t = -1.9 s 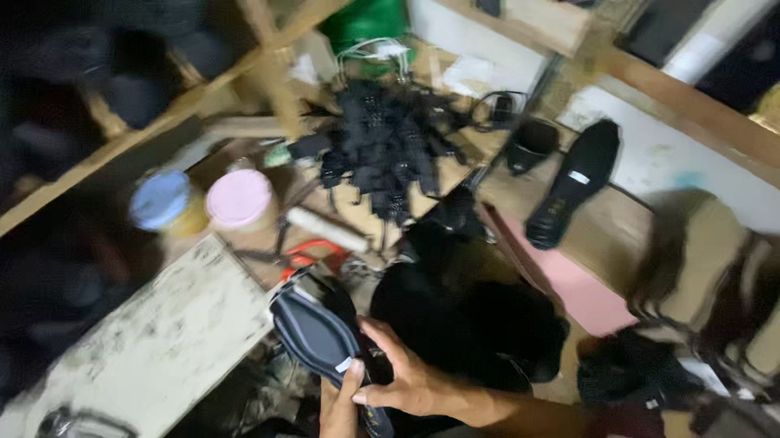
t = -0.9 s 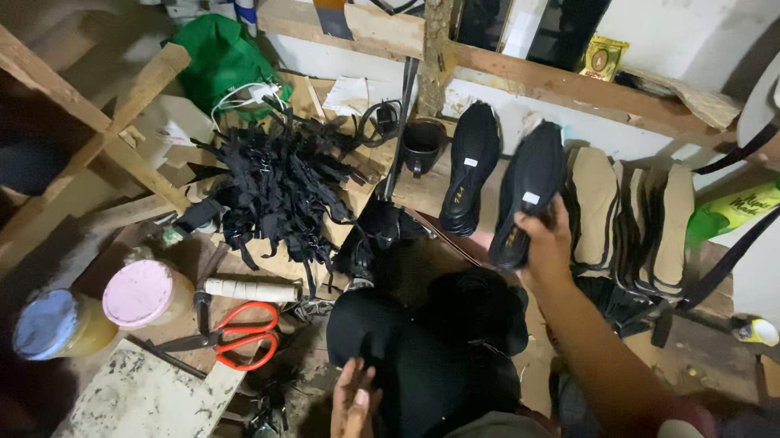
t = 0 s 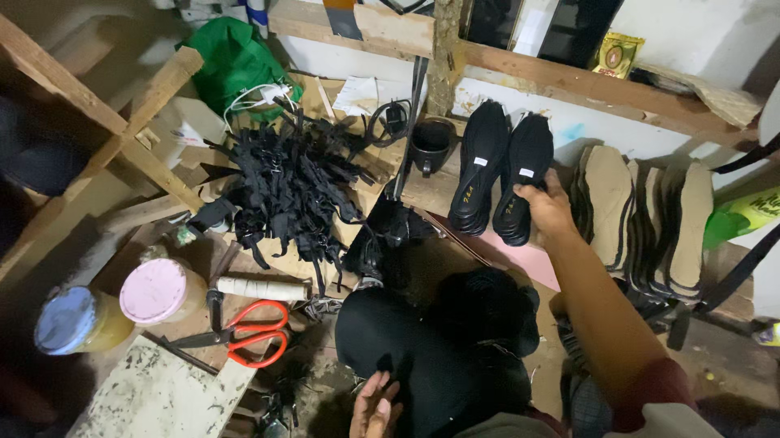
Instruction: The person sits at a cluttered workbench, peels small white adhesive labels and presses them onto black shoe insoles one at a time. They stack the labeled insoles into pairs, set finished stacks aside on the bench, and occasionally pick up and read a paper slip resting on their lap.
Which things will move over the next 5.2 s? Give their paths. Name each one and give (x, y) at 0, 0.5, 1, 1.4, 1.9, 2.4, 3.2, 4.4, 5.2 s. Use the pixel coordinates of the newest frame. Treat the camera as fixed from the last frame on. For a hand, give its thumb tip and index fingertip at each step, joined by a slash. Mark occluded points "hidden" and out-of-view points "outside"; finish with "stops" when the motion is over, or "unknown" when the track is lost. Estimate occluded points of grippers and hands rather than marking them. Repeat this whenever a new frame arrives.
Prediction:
stack of black insoles with tan undersides: (606, 209) (606, 209) (602, 201) (592, 198) (592, 194) (360, 347) outside outside outside
left hand: (383, 380)/(378, 364) (366, 385)/(370, 369) (375, 389)/(369, 375) (376, 389)/(374, 373) (375, 395)/(372, 381) (361, 421)/(333, 393) outside outside outside
right hand: (514, 184)/(528, 159) (594, 198)/(633, 165) (597, 201)/(628, 198) (572, 196)/(608, 181) (580, 194)/(641, 176) (408, 383)/(392, 277) outside (269, 435)/(245, 419) outside

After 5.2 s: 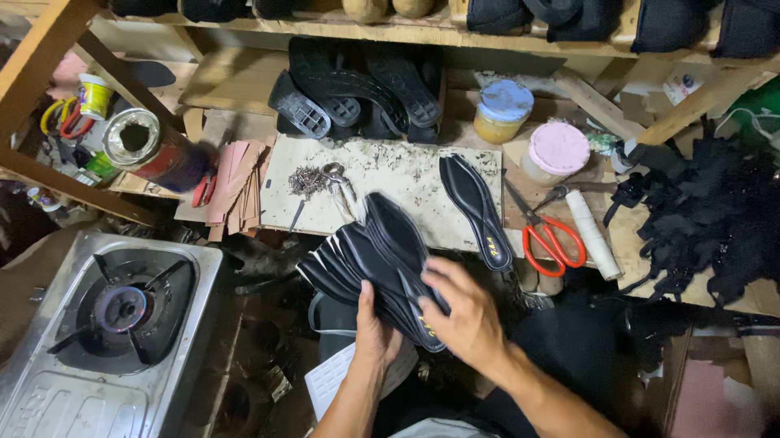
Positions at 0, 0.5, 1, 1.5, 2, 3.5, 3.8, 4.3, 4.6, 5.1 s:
stack of black insoles with tan undersides: (366, 274) (363, 271) (382, 279) (382, 274) (382, 267) (412, 274) (407, 273) (408, 275) (411, 274) (408, 241)
small pile of black insoles: (474, 209) (474, 209) (474, 209) (474, 209) (474, 209) (474, 196) (472, 194) (480, 188) (484, 196) (484, 196)
small pile of black insoles: (400, 243) (430, 203) stops
left hand: (366, 282)/(399, 269) (354, 287)/(395, 268) (364, 282)/(410, 266) (357, 285)/(410, 262) (354, 288)/(410, 263) (367, 277)/(412, 251) (366, 275)/(406, 251) (370, 275)/(412, 255) (368, 270)/(413, 249) (387, 270)/(408, 245)
right hand: (425, 301)/(428, 275) (409, 314)/(415, 282) (437, 301)/(444, 275) (433, 301)/(440, 273) (418, 322)/(421, 292) (467, 251)/(478, 223) (473, 248)/(479, 217) (494, 225)/(507, 205) (466, 265)/(475, 245) (434, 304)/(435, 264)

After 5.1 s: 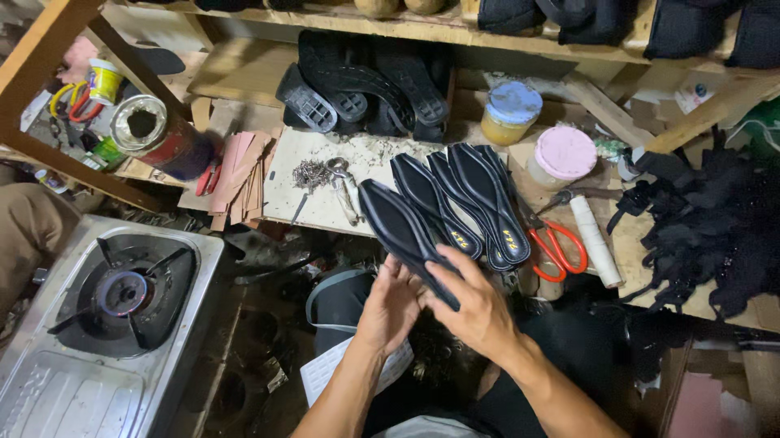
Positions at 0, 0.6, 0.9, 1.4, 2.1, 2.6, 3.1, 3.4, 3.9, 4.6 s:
stack of black insoles with tan undersides: (408, 240) (384, 260) (387, 264) (406, 271) (422, 200) (424, 188) (429, 197) (425, 205) (430, 204) (449, 201)
small pile of black insoles: (487, 202) (487, 202) (482, 193) (470, 190) hidden hidden hidden hidden hidden hidden
left hand: (386, 268)/(409, 244) (387, 269)/(403, 250) (397, 266)/(398, 257) (412, 271)/(414, 258) (418, 218)/(415, 207) (446, 211)/(388, 177) (411, 233)/(392, 159) (417, 249)/(412, 166) (434, 243)/(421, 164) (422, 238)/(418, 177)
right hand: (432, 304)/(434, 264) (484, 277)/(485, 260) (489, 259)/(502, 219) (483, 260)/(486, 207) (452, 262)/(460, 215) (425, 271)/(445, 221) (424, 286)/(434, 236) (423, 298)/(423, 265) (419, 327)/(417, 303) (425, 350)/(422, 328)

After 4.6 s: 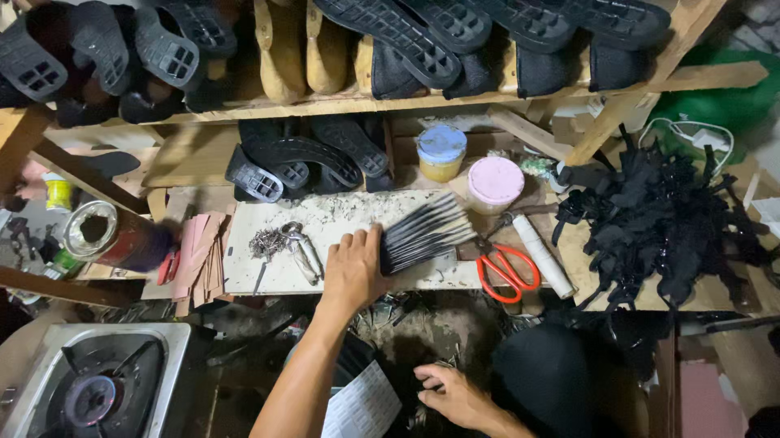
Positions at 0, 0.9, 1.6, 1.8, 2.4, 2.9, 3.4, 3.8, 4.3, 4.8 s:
stack of black insoles with tan undersides: (408, 241) (415, 252) (418, 240) (415, 241) (415, 236) (410, 239) (411, 237) (409, 236) (402, 236) (394, 226)
left hand: (391, 282)/(374, 224) (428, 289)/(399, 233) (422, 247)/(388, 240) (412, 249)/(387, 236) (403, 236)/(391, 228) (392, 266)/(387, 247) (409, 261)/(401, 240) (411, 271)/(402, 248) (400, 274)/(394, 250) (391, 269)/(380, 249)
right hand: (419, 395)/(414, 371) (411, 304)/(417, 227) (430, 261)/(431, 240) (428, 253)/(438, 230) (433, 251)/(436, 228) (438, 251)/(441, 230) (437, 257)/(441, 236) (434, 263)/(441, 240) (419, 261)/(429, 237) (411, 260)/(424, 238)

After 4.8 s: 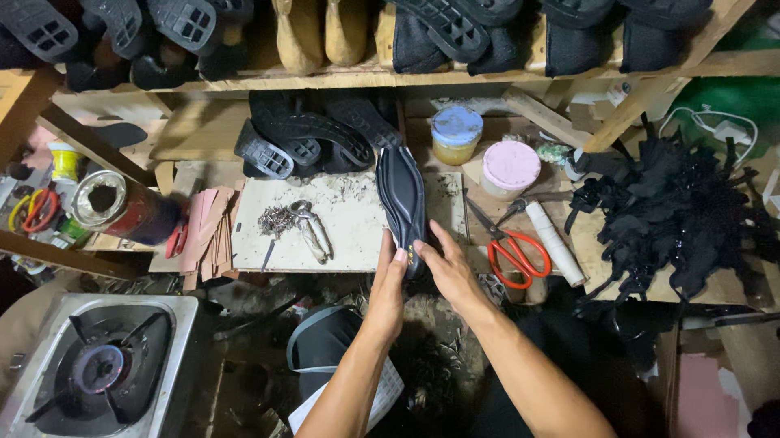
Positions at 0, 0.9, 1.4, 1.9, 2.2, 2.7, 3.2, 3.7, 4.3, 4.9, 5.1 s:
white sheet of adhesive labels: (335, 399) (335, 399) (335, 399) (356, 428) (388, 422) (395, 436) (407, 422) (405, 420) (409, 428) (379, 413) (384, 419)
left hand: (399, 252)/(388, 232) (427, 306)/(429, 302) (331, 359)/(320, 369) (369, 383)/(367, 383) (394, 367)/(407, 375) (415, 364)/(403, 393) (418, 354)/(407, 385) (414, 371)/(415, 390) (419, 372)/(414, 391) (378, 363)/(382, 380) (394, 358)/(392, 384)
right hand: (419, 244)/(432, 222) (434, 306)/(446, 256) (455, 370)/(456, 340) (425, 390)/(425, 351) (436, 383)/(435, 337) (428, 384)/(430, 361) (435, 381)/(435, 372) (441, 387)/(443, 357) (438, 390)/(432, 364) (431, 370)/(429, 333) (416, 379)/(408, 347)

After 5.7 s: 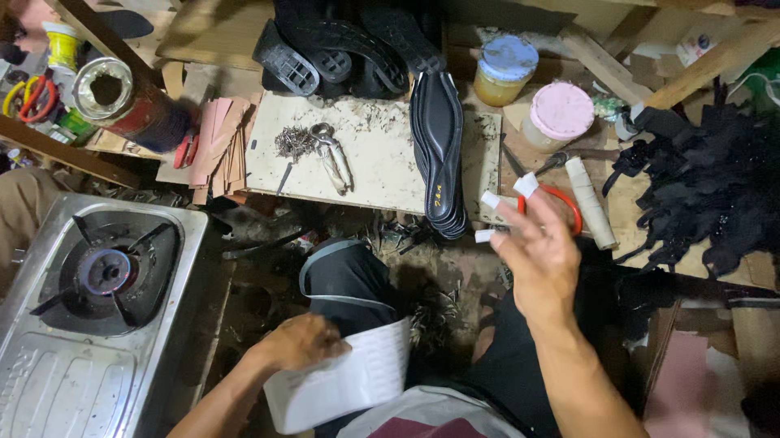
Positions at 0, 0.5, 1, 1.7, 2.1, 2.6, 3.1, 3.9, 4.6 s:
white sheet of adhesive labels: (341, 378) (378, 347) stops
black insole with gold logo: hidden (445, 145) (446, 144) (437, 143) (480, 133) (472, 125) stops
black insole with gold logo: hidden hidden hidden hidden (432, 153) (428, 156) (442, 161) (502, 142) (480, 121)
left hand: (346, 348)/(338, 351) (417, 225)/(402, 204) (446, 191)/(438, 178) (444, 191)/(436, 174) (446, 182)/(430, 179) (445, 189)/(433, 181) (453, 206)/(444, 191) (447, 193)/(426, 179) (448, 209)/(444, 191)
right hand: (496, 243)/(525, 193) (459, 146)/(495, 96) (456, 140)/(486, 93) (460, 139)/(493, 93) (503, 128)/(545, 86) (473, 163)/(494, 133) (461, 169)/(482, 134) (505, 142)/(567, 92) (477, 178)/(497, 146)

